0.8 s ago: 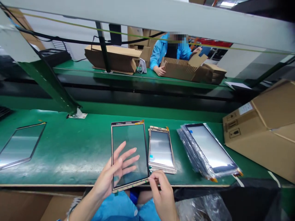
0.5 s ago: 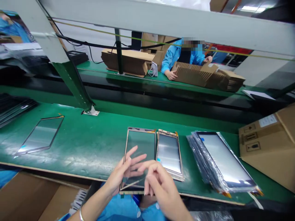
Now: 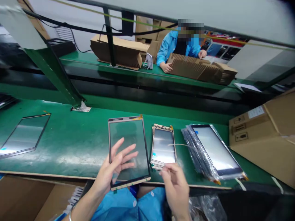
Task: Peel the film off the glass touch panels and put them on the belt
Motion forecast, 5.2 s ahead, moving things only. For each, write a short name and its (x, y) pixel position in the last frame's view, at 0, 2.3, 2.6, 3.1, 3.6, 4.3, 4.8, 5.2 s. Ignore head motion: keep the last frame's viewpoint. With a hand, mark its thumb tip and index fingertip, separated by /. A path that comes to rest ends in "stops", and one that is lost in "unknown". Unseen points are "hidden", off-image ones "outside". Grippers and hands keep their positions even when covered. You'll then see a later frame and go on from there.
glass touch panel: (129, 151) (12, 139) (12, 139) hidden hidden hidden hidden hidden
glass touch panel: (163, 145) (162, 149) (163, 147) (158, 153) (163, 156) (166, 158) (166, 154) (164, 147)
left hand: (121, 152)/(122, 139) (158, 157)/(155, 141) (159, 147)/(157, 139) (151, 148)/(149, 141) (156, 148)/(159, 144) (161, 153)/(163, 149) (154, 145)/(155, 139) (159, 135)/(163, 140)
right hand: (169, 170)/(168, 169) (169, 161)/(171, 153) (173, 158)/(172, 153) (172, 166)/(173, 158) (177, 164)/(175, 156) (181, 167)/(178, 159) (177, 159)/(177, 153) (173, 145)/(175, 140)

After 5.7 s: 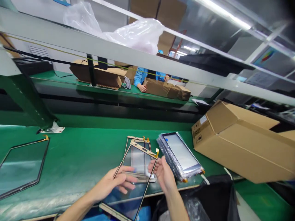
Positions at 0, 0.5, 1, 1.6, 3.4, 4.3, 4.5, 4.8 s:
glass touch panel: (130, 183) (116, 187) (111, 202) (101, 194) (123, 153) (151, 151) (177, 158) (193, 163)
thin backing film strip: hidden hidden hidden hidden hidden (161, 189) (221, 214) hidden
left hand: (128, 175)/(133, 171) (116, 184)/(122, 181) (111, 206)/(118, 204) (109, 187)/(113, 186) (113, 162)/(115, 153) (135, 163)/(135, 153) (144, 163)/(144, 154) (150, 166)/(148, 157)
right hand: (162, 157)/(150, 164) (146, 163)/(146, 175) (134, 171)/(133, 176) (161, 183)/(162, 193) (175, 206)/(174, 207) (169, 203)/(167, 211) outside outside

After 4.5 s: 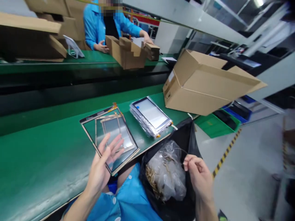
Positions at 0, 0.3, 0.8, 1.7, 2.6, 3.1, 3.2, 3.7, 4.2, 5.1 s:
glass touch panel: (110, 139) (136, 137) (102, 152) (83, 171) (48, 153) hidden hidden hidden hidden hidden
glass touch panel: (109, 136) (109, 136) (109, 136) (109, 136) (109, 136) (109, 136) (109, 136) (109, 136) (114, 134) (95, 193)
thin backing film strip: hidden hidden (126, 173) (170, 110) (141, 208) hidden hidden hidden hidden hidden
left hand: (110, 144)/(110, 134) (117, 144)/(117, 134) (108, 153)/(112, 142) (99, 162)/(108, 151) (90, 152)/(87, 142) outside outside (11, 168)/(20, 157) (107, 131)/(107, 127) (84, 184)/(98, 169)
right hand: (188, 163)/(189, 167) (176, 162)/(179, 161) (142, 159)/(141, 161) (177, 137)/(173, 140) (151, 196)/(153, 204) unknown

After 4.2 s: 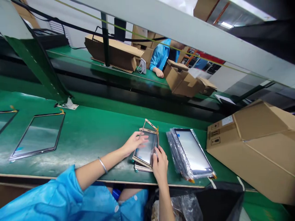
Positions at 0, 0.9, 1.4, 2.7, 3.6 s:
glass touch panel: (146, 144) (120, 188) (114, 204) (118, 204) (117, 194)
left hand: (145, 139)/(145, 135) (122, 174)/(128, 168) (123, 189)/(130, 185) (125, 191)/(134, 191) (125, 173)/(131, 170)
right hand: (155, 154)/(154, 148) (152, 164)/(147, 172) (145, 170)/(144, 175) (147, 173)/(145, 181) (158, 183)/(153, 187)

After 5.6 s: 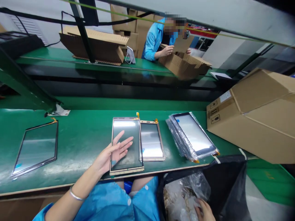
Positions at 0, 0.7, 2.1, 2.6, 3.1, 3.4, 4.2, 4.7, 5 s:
glass touch panel: (126, 145) (127, 151) (120, 149) (35, 149) outside stops
left hand: (122, 143)/(123, 132) (119, 147)/(123, 135) (118, 155)/(117, 139) (35, 147)/(28, 138) unknown
right hand: (199, 198)/(194, 199) (150, 172)/(148, 177) (151, 188)/(150, 195) unknown

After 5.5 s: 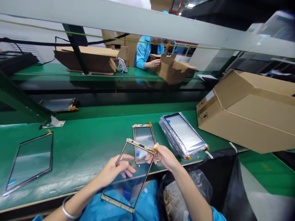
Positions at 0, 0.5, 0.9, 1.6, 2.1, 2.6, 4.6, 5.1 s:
glass touch panel: (129, 175) (119, 193) (113, 206) (113, 201) (110, 207) (109, 207) (119, 149) (119, 153)
left hand: (131, 161)/(132, 159) (125, 176)/(129, 167) (123, 188)/(130, 182) (123, 183)/(128, 176) (123, 187)/(129, 185) (122, 190)/(128, 189) (113, 149)/(115, 138) (113, 154)/(117, 141)
right hand: (155, 143)/(149, 154) (146, 160)/(146, 167) (140, 164)/(140, 168) (147, 164)/(146, 167) (135, 164)/(140, 169) (136, 165)/(135, 169) (183, 195)/(184, 198) (145, 169)/(144, 173)

